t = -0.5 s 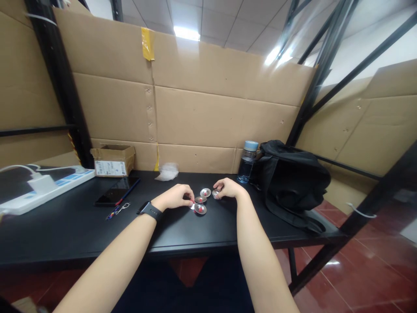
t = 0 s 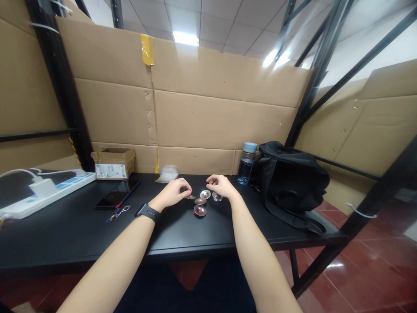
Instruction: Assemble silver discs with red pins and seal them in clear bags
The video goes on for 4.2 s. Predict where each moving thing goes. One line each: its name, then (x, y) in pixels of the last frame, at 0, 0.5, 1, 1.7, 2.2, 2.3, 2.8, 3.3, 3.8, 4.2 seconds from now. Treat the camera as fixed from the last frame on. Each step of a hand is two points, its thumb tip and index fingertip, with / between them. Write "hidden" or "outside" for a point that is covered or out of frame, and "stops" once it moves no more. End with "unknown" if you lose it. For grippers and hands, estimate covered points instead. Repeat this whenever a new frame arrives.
silver disc: (191, 197) (194, 187) (191, 186) (192, 182) (195, 181) (200, 179) (216, 195) stops
silver disc: (205, 195) (205, 195) (205, 195) (205, 195) (205, 195) (205, 195) (205, 195) (205, 195) (205, 194) (197, 187)
red pin: hidden (191, 186) hidden hidden (189, 183) (183, 184) (176, 190) hidden hidden hidden
left hand: (191, 192)/(191, 194) (191, 185)/(192, 187) (186, 178)/(187, 183) (190, 182)/(189, 185) (184, 185)/(184, 187) (179, 186)/(180, 188) (174, 191)/(174, 191) (175, 189)/(176, 191) (179, 187)/(179, 189) (194, 187)/(194, 186)
right hand: (207, 188)/(206, 183) (189, 197)/(189, 185) (189, 194)/(191, 180) (190, 185)/(193, 179) (193, 185)/(195, 177) (199, 185)/(201, 177) (218, 201)/(217, 191) (216, 198)/(215, 192) (209, 194)/(206, 191) (199, 185)/(199, 181)

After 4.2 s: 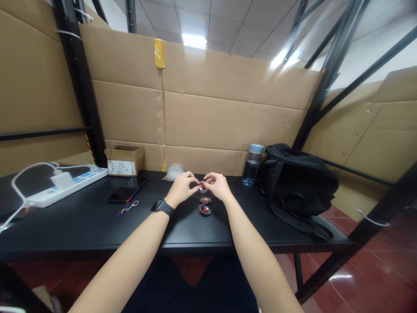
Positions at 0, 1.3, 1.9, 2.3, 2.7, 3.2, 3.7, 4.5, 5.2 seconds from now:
silver disc: (203, 186) (220, 188) (218, 196) (220, 197) (221, 195) (220, 196) (220, 197) hidden hidden
silver disc: (205, 201) (205, 201) (205, 201) (205, 201) (205, 201) (205, 201) (205, 201) (204, 199) (198, 191)
red pin: (201, 185) (177, 181) (178, 189) hidden hidden hidden hidden hidden hidden
left hand: (199, 186)/(199, 185) (177, 184)/(178, 185) (176, 190)/(177, 191) (177, 192)/(176, 193) (178, 187)/(177, 190) (181, 187)/(181, 190) (184, 188)/(184, 190) (191, 188)/(192, 190) (197, 193)/(197, 194)
right hand: (204, 185)/(204, 181) (223, 187)/(218, 184) (219, 199)/(215, 195) (222, 195)/(218, 193) (221, 193)/(218, 191) (220, 191)/(217, 193) (215, 189)/(212, 188) (208, 202)/(200, 200) (200, 189)/(197, 190)

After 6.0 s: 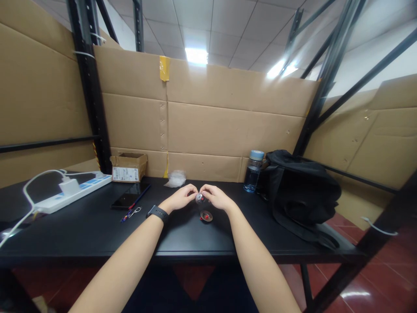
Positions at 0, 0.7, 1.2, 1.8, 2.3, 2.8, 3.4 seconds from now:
silver disc: (199, 197) (206, 192) (222, 199) (221, 201) stops
silver disc: (206, 217) (206, 217) (206, 217) (206, 217) (206, 217) (207, 219) (203, 204)
red pin: (197, 195) (192, 188) (184, 194) hidden hidden hidden hidden
left hand: (198, 194)/(197, 196) (189, 188)/(188, 190) (185, 193)/(184, 195) (181, 195)/(181, 197) (202, 208)/(203, 207) (209, 220)/(211, 219) (204, 206)/(206, 207)
right hand: (202, 193)/(200, 195) (208, 186)/(208, 190) (224, 194)/(221, 196) (223, 198)/(220, 199) (222, 196)/(220, 196) (221, 195)/(220, 194) (216, 191)/(215, 189)

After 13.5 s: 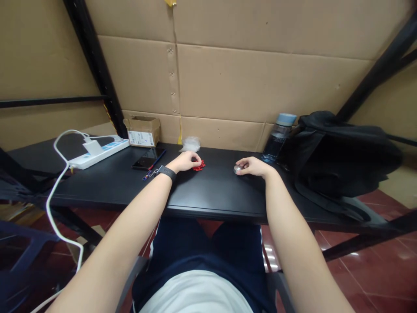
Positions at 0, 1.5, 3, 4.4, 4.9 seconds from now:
silver disc: (238, 169) (237, 169) (215, 158) stops
red pin: hidden (205, 161) (212, 157) stops
left hand: (201, 165)/(199, 165) (205, 161)/(204, 162) (212, 157)/(213, 158) stops
right hand: (236, 175)/(235, 166) (238, 176)/(236, 168) (211, 166)/(214, 152) stops

